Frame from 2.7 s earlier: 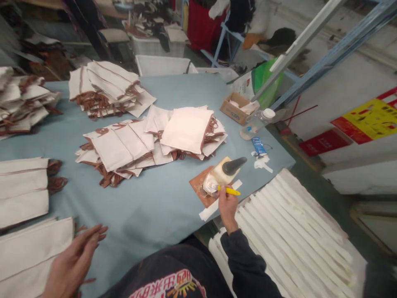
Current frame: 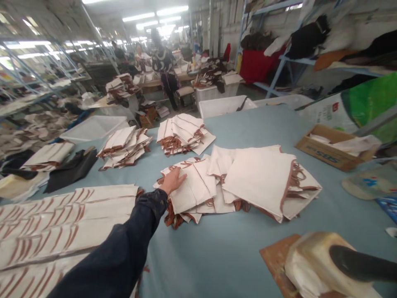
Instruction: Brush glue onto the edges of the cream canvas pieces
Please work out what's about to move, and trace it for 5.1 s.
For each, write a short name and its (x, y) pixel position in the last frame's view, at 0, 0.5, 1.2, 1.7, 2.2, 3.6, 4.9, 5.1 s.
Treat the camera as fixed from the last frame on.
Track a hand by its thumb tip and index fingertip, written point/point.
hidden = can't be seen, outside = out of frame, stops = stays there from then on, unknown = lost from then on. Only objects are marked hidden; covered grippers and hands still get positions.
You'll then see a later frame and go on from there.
yellow-handled glue brush: hidden hidden (264, 263) outside hidden hidden hidden hidden
cream canvas piece with brown trim: (190, 185) (194, 183) outside outside outside outside outside outside
left hand: (186, 175)/(184, 170) (189, 168)/(189, 167) outside outside outside outside outside outside

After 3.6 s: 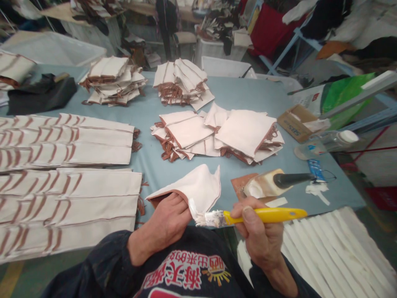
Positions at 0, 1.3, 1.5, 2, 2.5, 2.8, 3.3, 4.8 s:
yellow-handled glue brush: (251, 216) (253, 216) (248, 221) (238, 197) (232, 192) (248, 190) (252, 182) (254, 200)
cream canvas piece with brown trim: (189, 190) (191, 188) (193, 189) (197, 190) (195, 188) (196, 186) (205, 199) (201, 189)
left hand: (183, 212)/(196, 217) (187, 211)/(201, 210) (188, 212)/(205, 210) (191, 212)/(212, 207) (192, 211)/(210, 206) (192, 202)/(203, 202) (203, 190)/(195, 195) (195, 187)/(188, 191)
right hand: (240, 206)/(228, 218) (237, 209)/(225, 219) (240, 205)/(227, 218) (240, 187)/(226, 202) (231, 178)/(219, 194) (249, 177)/(235, 191) (245, 176)/(229, 181) (237, 190)/(226, 194)

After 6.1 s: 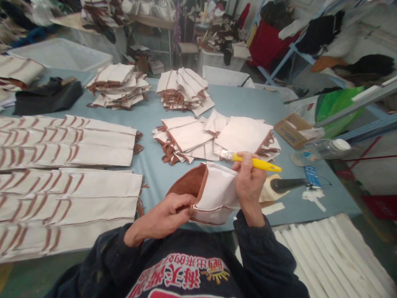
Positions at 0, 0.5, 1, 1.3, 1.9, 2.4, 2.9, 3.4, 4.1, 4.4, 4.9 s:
yellow-handled glue brush: (249, 161) (261, 224) (251, 221) (248, 211) (248, 205) (263, 205) (230, 187) (224, 186) (231, 184) (238, 183) (243, 204)
cream canvas piece with brown trim: (208, 194) (189, 195) (191, 193) (194, 193) (205, 218) (205, 216) (200, 211) (194, 208) (202, 203) (204, 200) (204, 217)
left hand: (194, 210)/(191, 220) (187, 211)/(190, 225) (186, 208)/(190, 220) (189, 207)/(190, 220) (200, 202)/(190, 208) (198, 200)/(188, 206) (200, 194)/(190, 200) (202, 195)/(200, 198) (183, 198)/(185, 182) (188, 202)/(184, 207) (183, 219)/(179, 214)
right hand: (250, 154)/(240, 156) (243, 218)/(231, 220) (239, 211)/(227, 217) (242, 199)/(228, 211) (236, 203)/(225, 200) (243, 196)/(228, 197) (225, 183)/(218, 176) (220, 184)/(214, 179) (229, 183)/(224, 180) (235, 180)/(230, 178) (243, 195)/(230, 201)

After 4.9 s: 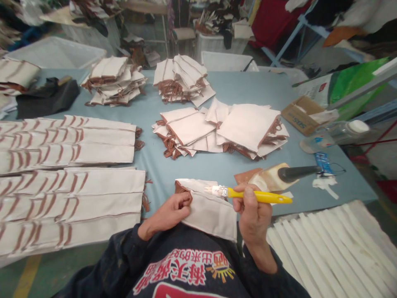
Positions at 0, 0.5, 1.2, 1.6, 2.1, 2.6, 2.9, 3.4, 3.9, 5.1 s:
yellow-handled glue brush: (248, 195) (240, 204) (244, 208) (248, 202) (246, 207) (241, 210) (239, 209) (257, 191) (251, 187) (239, 167)
cream canvas piece with brown trim: (208, 210) (204, 224) (207, 231) (207, 220) (189, 183) (193, 188) (193, 185) (192, 184) (207, 201) (203, 191)
left hand: (187, 213)/(182, 208) (189, 224)/(187, 217) (193, 218)/(192, 218) (188, 215)/(189, 218) (189, 205)/(197, 211) (190, 204)/(198, 211) (190, 204)/(199, 209) (186, 201)/(193, 208) (189, 197)/(183, 196) (182, 190)/(188, 192)
right hand: (248, 186)/(234, 193) (228, 199)/(217, 199) (231, 203)/(221, 205) (243, 197)/(228, 200) (231, 203)/(221, 208) (235, 198)/(224, 206) (232, 199)/(221, 208) (256, 180)/(244, 193) (245, 184)/(233, 182) (234, 163)/(228, 162)

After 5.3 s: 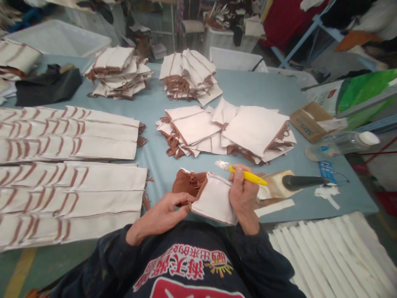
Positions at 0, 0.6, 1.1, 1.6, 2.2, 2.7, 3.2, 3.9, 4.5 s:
yellow-handled glue brush: (241, 173) (278, 226) (262, 245) (259, 236) (255, 204) (283, 202) (271, 205) (276, 221) (251, 190)
cream canvas piece with brown trim: (208, 197) (210, 190) (210, 191) (207, 191) (203, 192) (213, 203) (214, 215) (215, 210) (211, 206)
left hand: (192, 207)/(196, 213) (196, 213)/(201, 223) (195, 213)/(202, 224) (197, 214)/(204, 222) (199, 213)/(207, 221) (204, 194)/(197, 201) (204, 200)/(196, 205) (201, 197)/(198, 197) (204, 197)/(201, 202)
right hand: (239, 169)/(233, 168) (261, 214)/(244, 216) (246, 230)/(234, 232) (240, 223)/(229, 227) (250, 196)/(235, 205) (283, 193)/(261, 198) (257, 195)/(239, 194) (260, 209)/(244, 207) (250, 184)/(232, 185)

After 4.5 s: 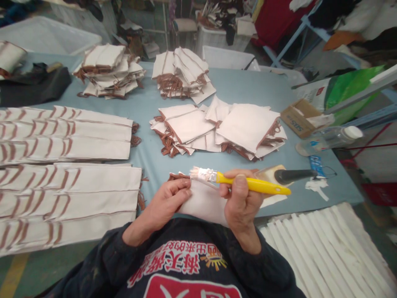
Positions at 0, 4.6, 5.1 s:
cream canvas piece with brown trim: (187, 123) (187, 122) (198, 125)
left hand: (196, 192)/(194, 197) (178, 125)/(174, 125) (185, 104)/(183, 109)

